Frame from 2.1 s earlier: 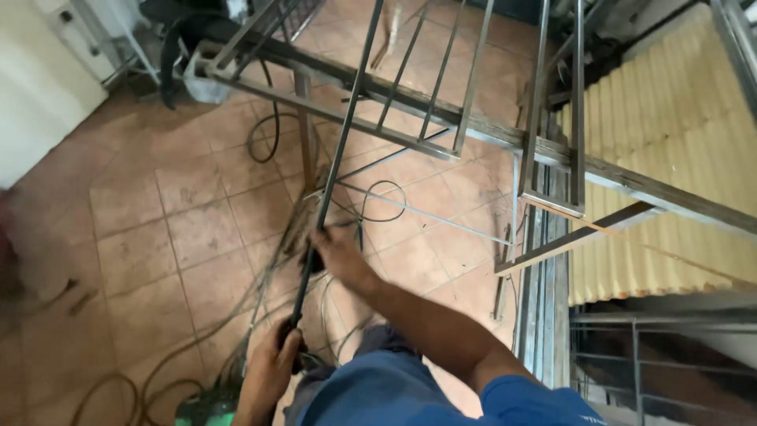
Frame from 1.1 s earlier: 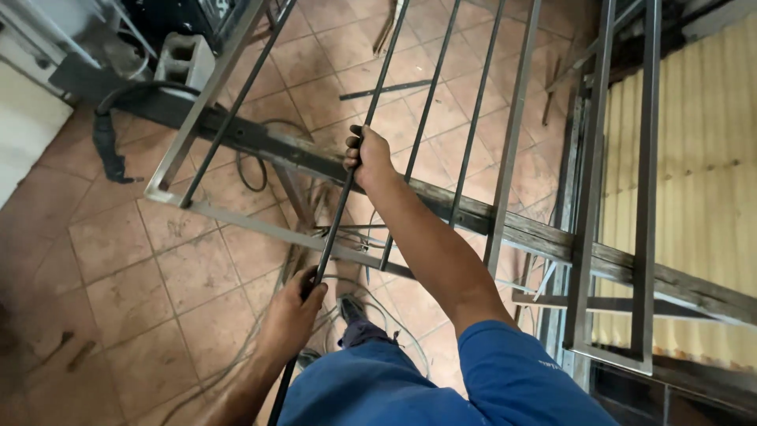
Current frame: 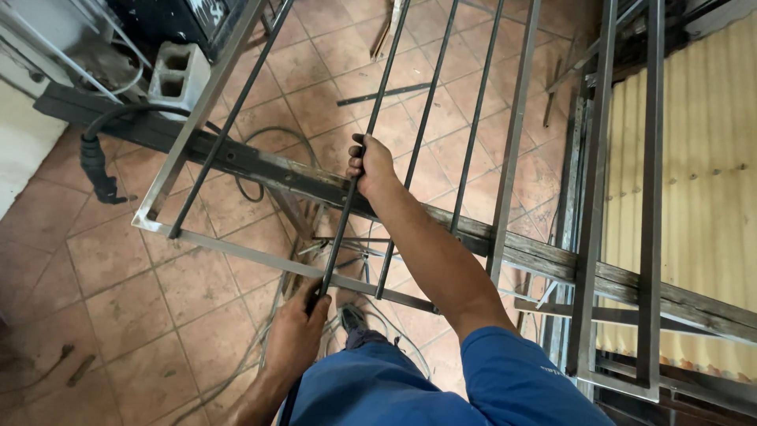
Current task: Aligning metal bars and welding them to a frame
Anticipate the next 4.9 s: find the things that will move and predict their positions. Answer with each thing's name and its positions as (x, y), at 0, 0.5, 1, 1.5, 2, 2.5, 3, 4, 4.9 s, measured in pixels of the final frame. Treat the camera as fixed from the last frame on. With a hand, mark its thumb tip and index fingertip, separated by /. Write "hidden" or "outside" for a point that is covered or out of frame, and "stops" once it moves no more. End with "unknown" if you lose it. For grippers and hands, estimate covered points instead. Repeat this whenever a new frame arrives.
long dark round metal rod: (351, 192) (352, 195) (351, 197) (348, 197) (358, 171) (357, 175) (358, 160) (345, 159) outside
left hand: (325, 299)/(326, 281) (327, 297)/(329, 277) (331, 298)/(327, 281) (333, 272)/(328, 263) (352, 179)/(344, 180) (333, 314)/(316, 298) (313, 319)/(305, 324) (300, 312)/(295, 324) outside
right hand: (367, 136)/(357, 138) (367, 132)/(358, 135) (367, 136)/(358, 140) (362, 130)/(362, 128) (368, 174)/(372, 159) (344, 220)/(358, 192) (347, 195)/(348, 189) (332, 185)/(335, 188) outside

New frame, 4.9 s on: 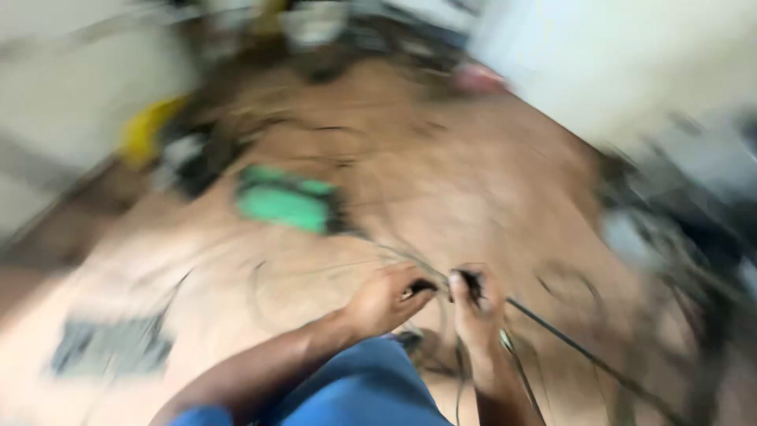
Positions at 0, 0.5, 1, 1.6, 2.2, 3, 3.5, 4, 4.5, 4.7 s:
long dark round metal rod: hidden outside outside outside outside outside outside (86, 178) (394, 315) (459, 306)
left hand: (436, 295)/(436, 285) (73, 243)/(79, 234) outside outside outside outside outside (129, 198)/(146, 207) (288, 242)/(263, 245) (337, 244)/(337, 257)
right hand: (454, 275)/(454, 273) (125, 229)/(128, 231) outside outside outside outside outside outside (288, 256)/(293, 248) (399, 272)/(399, 267)

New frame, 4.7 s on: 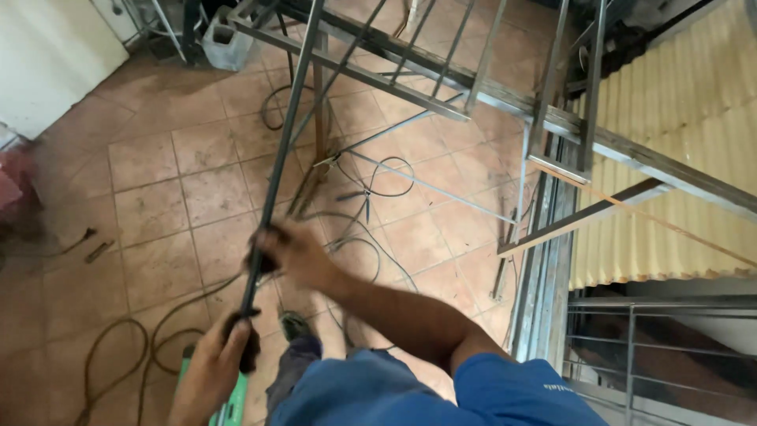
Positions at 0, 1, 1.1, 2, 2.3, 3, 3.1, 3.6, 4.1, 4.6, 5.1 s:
long dark round metal rod: (278, 172) (314, 76) (321, 72) (331, 57) (331, 58) (335, 62) (335, 61) (341, 50) (329, 63) (311, 101) (342, 75)
left hand: (245, 321)/(261, 317) (284, 92)/(279, 89) (296, 80)/(293, 78) (314, 49)/(306, 55) (314, 49)/(307, 52) (318, 43)/(313, 43) (317, 44)/(312, 45) (340, 11)/(329, 6) (317, 57)/(305, 65) (279, 72)/(269, 66) (149, 187)/(156, 183)
right hand: (258, 236)/(254, 240) (318, 17)/(319, 31) (329, 18)/(326, 26) outside/(335, 6) (340, 0)/(335, 7) outside/(339, 2) outside/(338, 1) outside (335, 10)/(334, 7) (293, 41)/(290, 36) (123, 166)/(123, 161)

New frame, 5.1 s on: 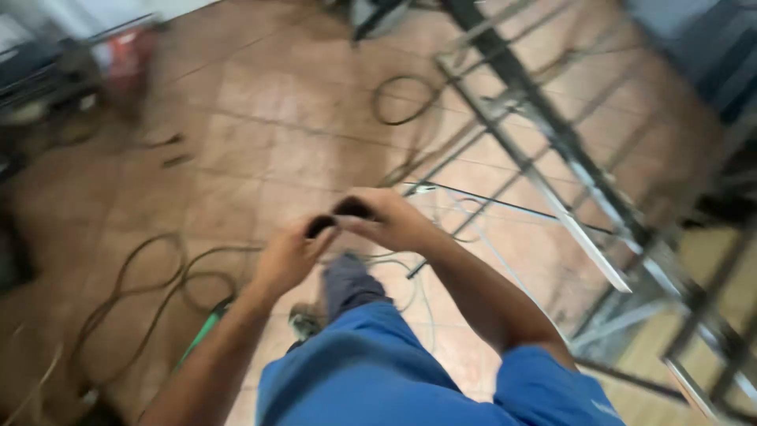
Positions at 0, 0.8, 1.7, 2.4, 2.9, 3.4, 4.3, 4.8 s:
long dark round metal rod: (520, 172) (520, 172) (520, 172) (520, 172) (520, 172) (520, 172) outside outside
left hand: (333, 230)/(335, 221) (293, 37)/(281, 38) outside outside outside outside outside outside
right hand: (338, 225)/(336, 213) (291, 2)/(298, 13) outside outside outside outside outside outside

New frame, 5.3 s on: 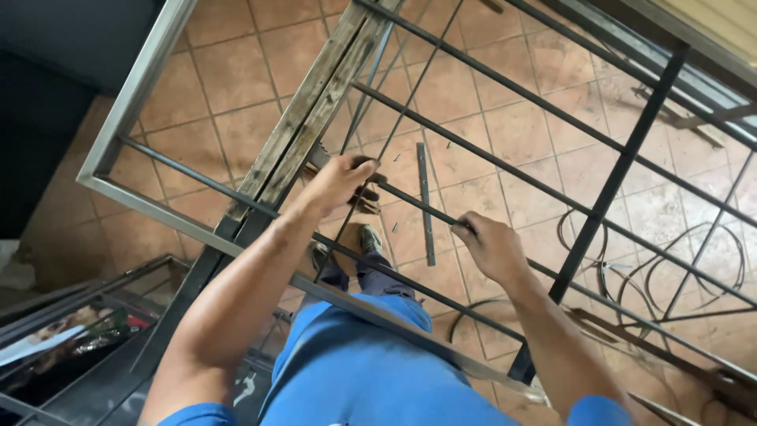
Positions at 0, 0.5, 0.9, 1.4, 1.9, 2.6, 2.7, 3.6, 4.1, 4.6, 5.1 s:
long dark round metal rod: (550, 193) (550, 193) (550, 193) (550, 193) (550, 193) (552, 192) (546, 190) (488, 149) outside stops
long dark round metal rod: (550, 273) (553, 283) (545, 279) (495, 260) (438, 224) stops
left hand: (381, 166)/(380, 167) (367, 163)/(364, 161) (365, 171)/(356, 173) (359, 214)/(347, 211) (358, 216)/(353, 208) (357, 215)/(352, 208) (355, 216)/(352, 207) (357, 216)/(352, 204) (351, 210)/(343, 189) (434, 366)/(445, 345) outside
right hand: (454, 231)/(456, 228) (445, 226)/(447, 224) (421, 210)/(425, 210) (413, 205)/(422, 210) (419, 207)/(416, 205) (473, 155)/(480, 153) (461, 150)/(467, 147) (463, 145)/(463, 143) (443, 247)/(448, 223) (425, 405)/(450, 397) outside

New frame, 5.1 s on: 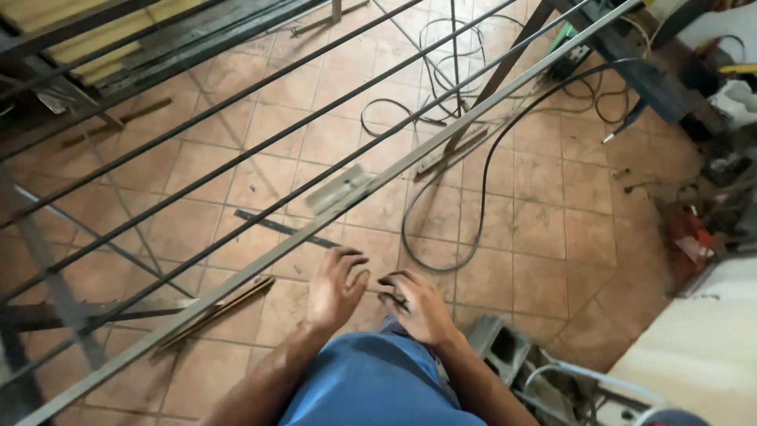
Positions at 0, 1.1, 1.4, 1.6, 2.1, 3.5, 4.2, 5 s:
long dark round metal rod: (278, 137) (278, 137) (278, 137) (278, 137) (278, 137) outside outside outside
left hand: (369, 271)/(366, 260) (654, 132)/(655, 130) (715, 81)/(716, 75) (715, 63)/(708, 61) (738, 29)/(727, 31) outside outside outside
right hand: (382, 295)/(378, 282) (670, 161)/(662, 158) (710, 129)/(701, 129) (731, 103)/(725, 102) outside outside outside outside

